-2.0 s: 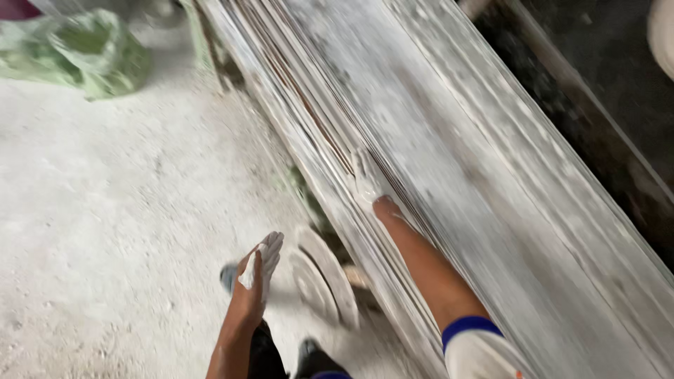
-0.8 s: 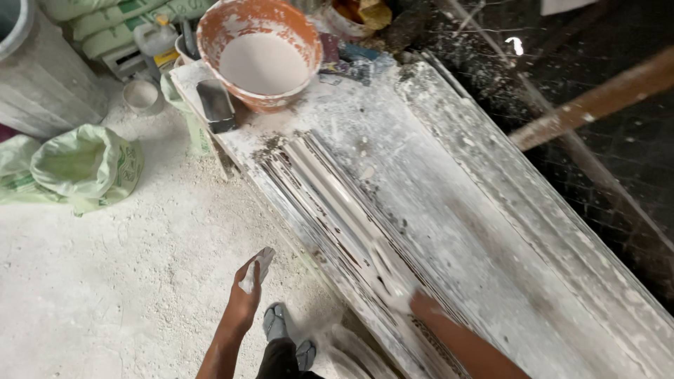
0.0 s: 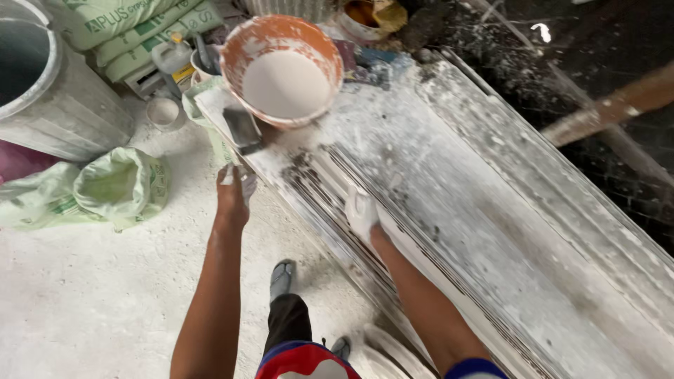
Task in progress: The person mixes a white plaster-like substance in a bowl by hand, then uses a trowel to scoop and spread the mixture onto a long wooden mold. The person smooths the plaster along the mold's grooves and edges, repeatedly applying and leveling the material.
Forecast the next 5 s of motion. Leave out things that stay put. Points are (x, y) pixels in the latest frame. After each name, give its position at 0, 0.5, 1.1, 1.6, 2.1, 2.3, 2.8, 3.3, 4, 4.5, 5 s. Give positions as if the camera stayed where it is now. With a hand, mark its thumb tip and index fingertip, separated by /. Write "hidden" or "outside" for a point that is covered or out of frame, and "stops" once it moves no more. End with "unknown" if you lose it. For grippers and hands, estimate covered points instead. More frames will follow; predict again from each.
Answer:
metal scoop with black handle: (242, 128) (234, 149) (160, 107) (257, 103) (245, 108) (246, 95) (263, 101) (295, 175) (281, 172) (297, 181) (345, 217)
left hand: (235, 165)/(232, 161) (235, 162)/(228, 163) (130, 123)/(133, 110) (255, 124)/(263, 97) (239, 98)/(238, 88) (225, 91)/(224, 77) (224, 98)/(234, 84) (268, 167)/(276, 157) (264, 164)/(272, 153) (282, 174)/(290, 158) (331, 209)/(339, 191)
right hand: (350, 192)/(349, 212) (320, 182)/(315, 196) (393, 235)/(378, 244) (405, 271)/(387, 276) (410, 286)/(396, 290) (413, 292)/(401, 299) (429, 316)/(419, 321) (440, 353)/(429, 357) (425, 353)/(411, 358) (433, 367)/(419, 369) outside

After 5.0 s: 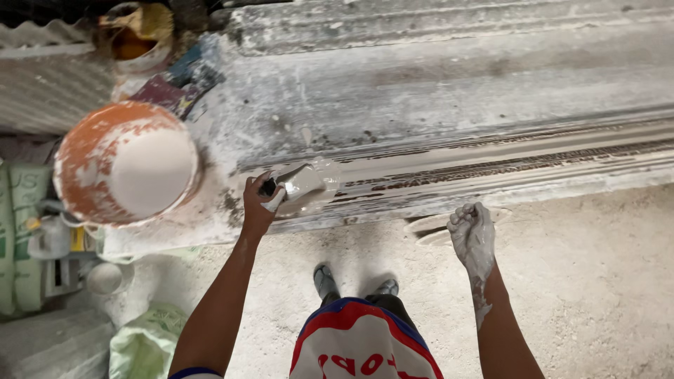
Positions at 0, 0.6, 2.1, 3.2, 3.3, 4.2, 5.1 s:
metal scoop with black handle: (298, 183) (423, 155) outside outside outside (600, 114) (288, 159)
left hand: (284, 189)/(275, 173) (417, 158)/(405, 144) outside outside outside (617, 126)/(603, 114) (310, 178)/(294, 163)
right hand: (479, 202)/(470, 212) (584, 204)/(577, 212) outside outside outside (589, 84)/(573, 97) (456, 116)/(446, 123)

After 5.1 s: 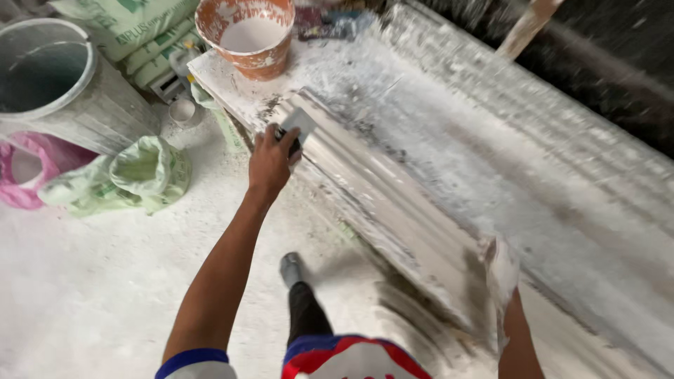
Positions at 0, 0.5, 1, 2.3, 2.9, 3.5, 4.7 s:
metal scoop with black handle: (295, 128) (262, 128) (252, 105) (224, 49) (240, 81) (252, 106) (228, 57)
left hand: (299, 159)/(296, 136) (260, 154)/(259, 133) (256, 135)/(247, 110) (205, 43)/(210, 32) (214, 74)/(229, 68) (230, 98)/(242, 92) (198, 48)/(211, 41)
right hand: (493, 241)/(479, 238) (440, 224)/(426, 227) (434, 236)/(417, 234) (373, 238)/(364, 232) (372, 238)/(362, 235) (377, 237)/(367, 228) (372, 226)/(363, 225)

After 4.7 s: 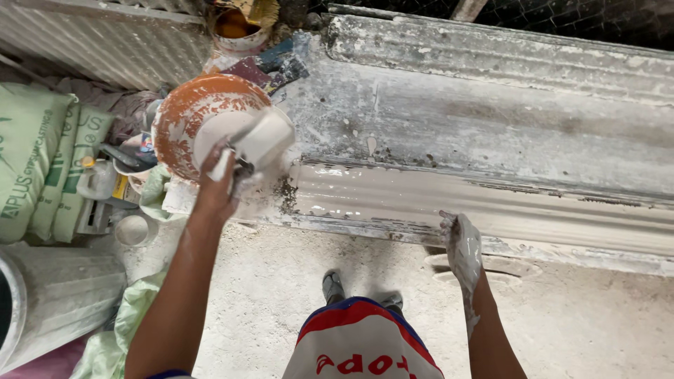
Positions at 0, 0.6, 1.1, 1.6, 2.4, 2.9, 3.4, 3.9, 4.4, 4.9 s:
metal scoop with black handle: (261, 142) (310, 175) (317, 180) (434, 180) (663, 201) outside outside outside outside outside
left hand: (233, 150)/(235, 137) (295, 180)/(292, 164) (306, 187)/(297, 167) (418, 181)/(413, 161) (629, 201)/(636, 178) outside outside outside outside outside
right hand: (461, 216)/(452, 220) (472, 226)/(460, 226) (492, 229)/(473, 226) (568, 238)/(544, 232) outside outside outside outside outside outside

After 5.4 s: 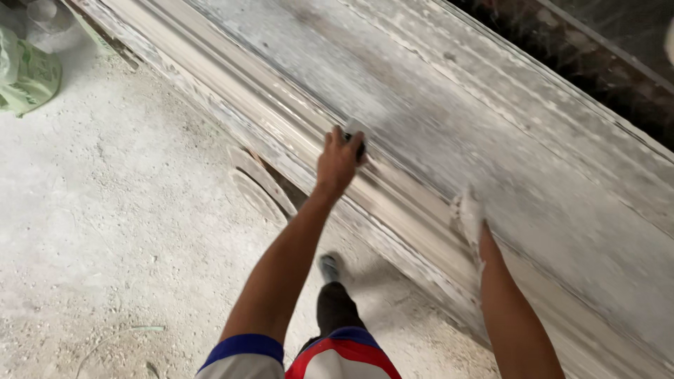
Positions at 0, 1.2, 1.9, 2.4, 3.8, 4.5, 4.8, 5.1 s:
metal scoop with black handle: (355, 138) outside outside outside outside hidden hidden hidden
left hand: (368, 159)/(361, 134) outside outside (81, 7)/(63, 2) (133, 40)/(107, 33) (327, 150)/(300, 146) (398, 194)/(370, 186) (464, 247)/(433, 239)
right hand: (469, 183)/(458, 202) (240, 42)/(236, 46) outside outside (135, 34)/(126, 17) (330, 145)/(319, 129) (404, 187)/(387, 169) (476, 241)/(453, 223)

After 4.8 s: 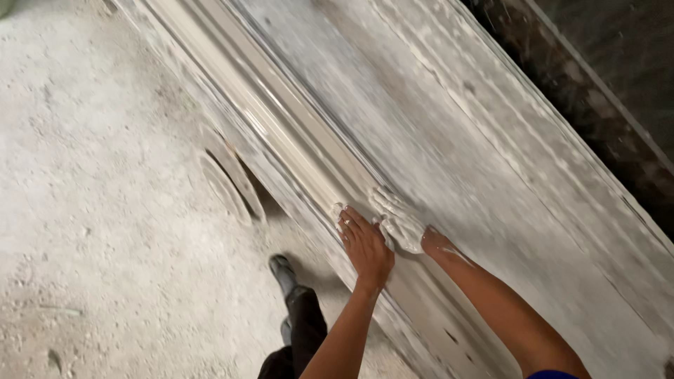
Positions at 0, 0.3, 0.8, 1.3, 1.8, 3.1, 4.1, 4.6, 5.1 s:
long grooved cornice mold: (295, 142) (295, 142) (295, 142) (295, 142) (295, 142) (295, 142) (295, 142) (295, 142) (435, 321)
left hand: (376, 224)/(347, 209) (431, 296)/(402, 280) outside/(477, 368) outside outside outside outside outside outside
right hand: (384, 218)/(370, 194) (444, 290)/(426, 267) outside outside outside outside outside/(546, 366) outside outside

